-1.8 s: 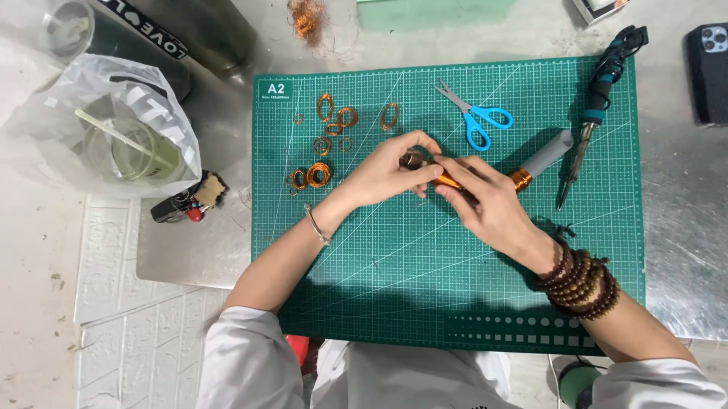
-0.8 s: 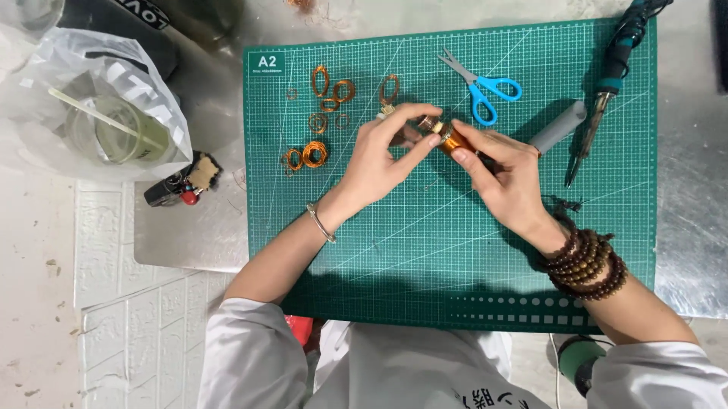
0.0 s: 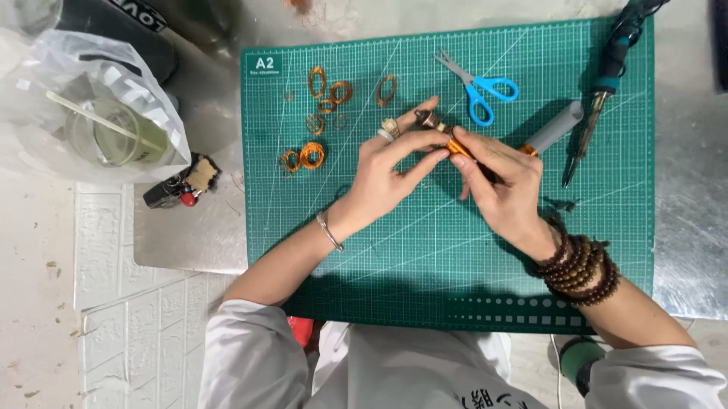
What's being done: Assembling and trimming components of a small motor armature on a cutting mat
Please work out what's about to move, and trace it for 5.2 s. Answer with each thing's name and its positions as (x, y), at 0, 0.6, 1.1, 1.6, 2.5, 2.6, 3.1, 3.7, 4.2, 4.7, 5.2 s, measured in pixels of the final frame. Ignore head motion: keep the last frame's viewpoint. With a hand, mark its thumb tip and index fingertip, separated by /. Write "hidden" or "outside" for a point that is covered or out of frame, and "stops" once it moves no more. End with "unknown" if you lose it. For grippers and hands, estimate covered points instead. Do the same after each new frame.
copper-wound motor armature: (457, 144) (450, 170) (447, 178) (435, 177) stops
gray tube wrapped with copper wire: (549, 133) (549, 133) (549, 133) (549, 133) (549, 133) (549, 133) (549, 133) (549, 133) (538, 133) (532, 138) (536, 153)
left hand: (441, 151)/(447, 140) (431, 168)/(438, 167) (424, 175)/(432, 181) (410, 178)/(421, 184) (417, 178)/(425, 180) (415, 177)/(422, 182) (417, 171)/(417, 169) (418, 168)/(417, 167) (419, 169)/(417, 167) stops
right hand: (459, 156)/(454, 129) (452, 172)/(438, 156) (452, 185)/(432, 169) (438, 185)/(419, 173) (439, 184)/(420, 170) (440, 184)/(421, 170) (437, 179)/(421, 164) (435, 176)/(426, 164) (435, 177)/(426, 165) (428, 174)/(424, 160) (427, 183)/(428, 176)

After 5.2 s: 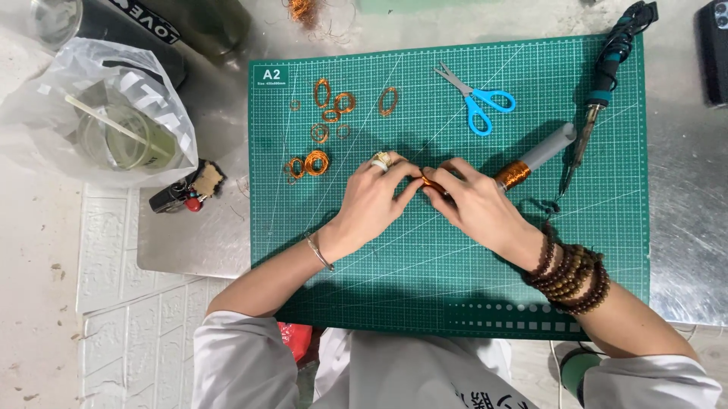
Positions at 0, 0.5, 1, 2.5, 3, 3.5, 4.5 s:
copper-wound motor armature: (432, 183) (429, 178) (446, 152) (460, 51) (464, 63) (470, 71) (462, 83)
gray tube wrapped with copper wire: (535, 158) (563, 140) stops
left hand: (418, 180)/(419, 176) (425, 185)/(417, 193) (436, 158)/(436, 161) (454, 38)/(474, 26) (467, 49)/(475, 60) (468, 63)/(468, 47) (449, 87)/(443, 74)
right hand: (429, 189)/(430, 182) (426, 183)/(424, 173) (443, 153)/(446, 135) (461, 56)/(470, 32) (483, 42)/(452, 31) (488, 52)/(472, 94) (474, 79)/(445, 58)

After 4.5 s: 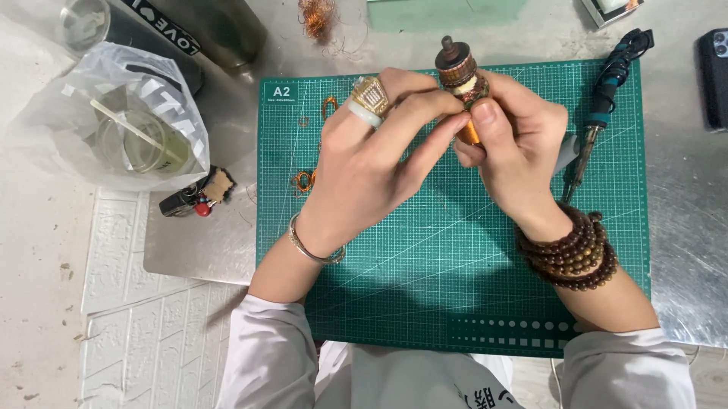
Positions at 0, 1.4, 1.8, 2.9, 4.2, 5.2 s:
copper-wound motor armature: (469, 109) (467, 110) (461, 123) (433, 163) (432, 179) (419, 163)
left hand: (456, 113)/(452, 101) (433, 98)/(466, 83) (415, 104)/(461, 99) (402, 158)/(409, 139) (411, 155)/(394, 161) (400, 156)/(393, 151)
right hand: (480, 105)/(452, 84) (483, 85)/(451, 122) (470, 94)/(440, 145) (425, 136)/(431, 192) (413, 145)/(427, 192) (414, 139)/(416, 186)

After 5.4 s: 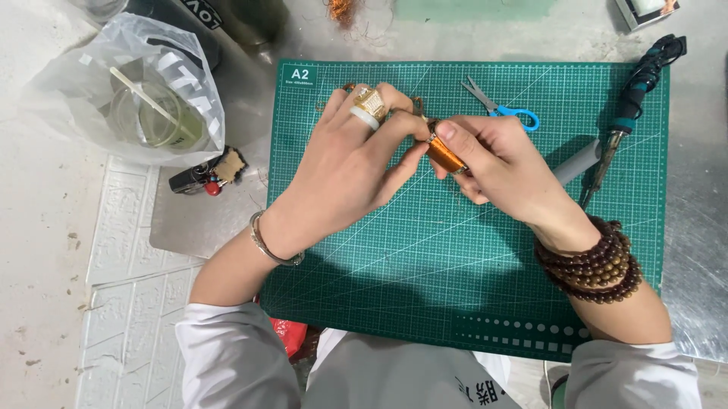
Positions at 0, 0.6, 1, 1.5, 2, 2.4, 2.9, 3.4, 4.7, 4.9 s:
copper-wound motor armature: (444, 151) (437, 149) (434, 142) (434, 133) (446, 125) (454, 123) (466, 122) (475, 119) (459, 133) (463, 136)
left hand: (430, 144)/(419, 133) (424, 140)/(410, 132) (419, 142)/(410, 134) (421, 137)/(409, 131) (432, 125)/(423, 124) (441, 122)/(435, 124) (447, 118)/(455, 92) (459, 122)/(484, 76) (449, 137)/(483, 112) (453, 142)/(484, 124)
right hand: (441, 126)/(440, 176) (433, 132)/(436, 173) (429, 132)/(424, 158) (432, 129)/(424, 147) (449, 114)/(442, 141) (464, 107)/(454, 146) (483, 97)/(438, 121) (501, 92)/(455, 127) (488, 121)/(491, 118) (494, 135)/(499, 121)

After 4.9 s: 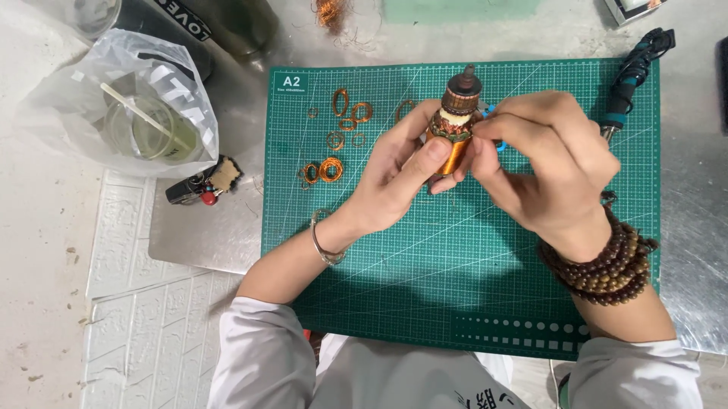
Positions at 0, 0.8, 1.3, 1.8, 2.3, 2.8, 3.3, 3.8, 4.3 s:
copper-wound motor armature: (450, 139) (449, 133) (449, 134) (445, 133) (434, 126) (436, 131) (446, 137) stops
left hand: (439, 146)/(471, 126) (447, 145)/(473, 115) (449, 146)/(471, 119) (441, 145)/(465, 130) (432, 143)/(456, 108) (425, 138)/(468, 99) (439, 152)/(470, 123) (430, 138)/(470, 137) (429, 144)/(475, 127)
right hand: (480, 137)/(486, 123) (473, 140)/(478, 129) (471, 144)/(483, 134) (488, 138)/(494, 140) (468, 163)/(479, 125) (490, 143)/(484, 136) (485, 157)/(472, 146) (531, 164)/(523, 164) (458, 150)/(469, 142)

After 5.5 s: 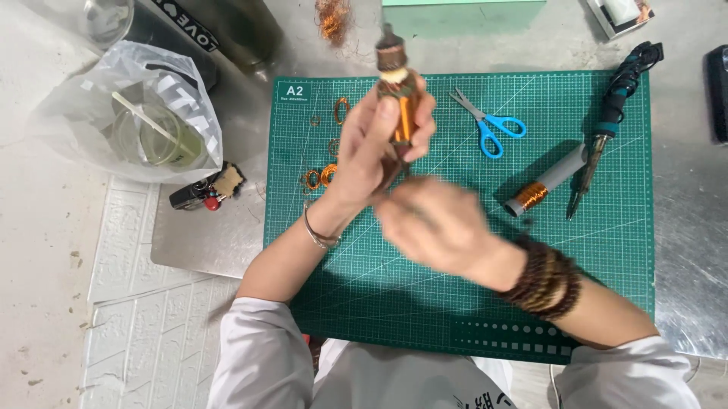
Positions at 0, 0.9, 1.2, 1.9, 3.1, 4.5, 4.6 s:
copper-wound motor armature: (399, 105) (393, 33) (399, 34) (440, 157) (444, 167) (442, 160) (441, 160)
left hand: (397, 108)/(425, 93) (380, 18)/(410, 10) (389, 15)/(418, 15) (440, 150)/(460, 147) (445, 161)/(461, 166) (449, 167)/(457, 163) (447, 167)/(460, 162)
right hand: (396, 212)/(387, 204) (335, 271)/(320, 253) (346, 281)/(320, 265) (447, 177)/(448, 155) (461, 157)/(453, 154) (461, 163)/(462, 152) (465, 167)/(461, 160)

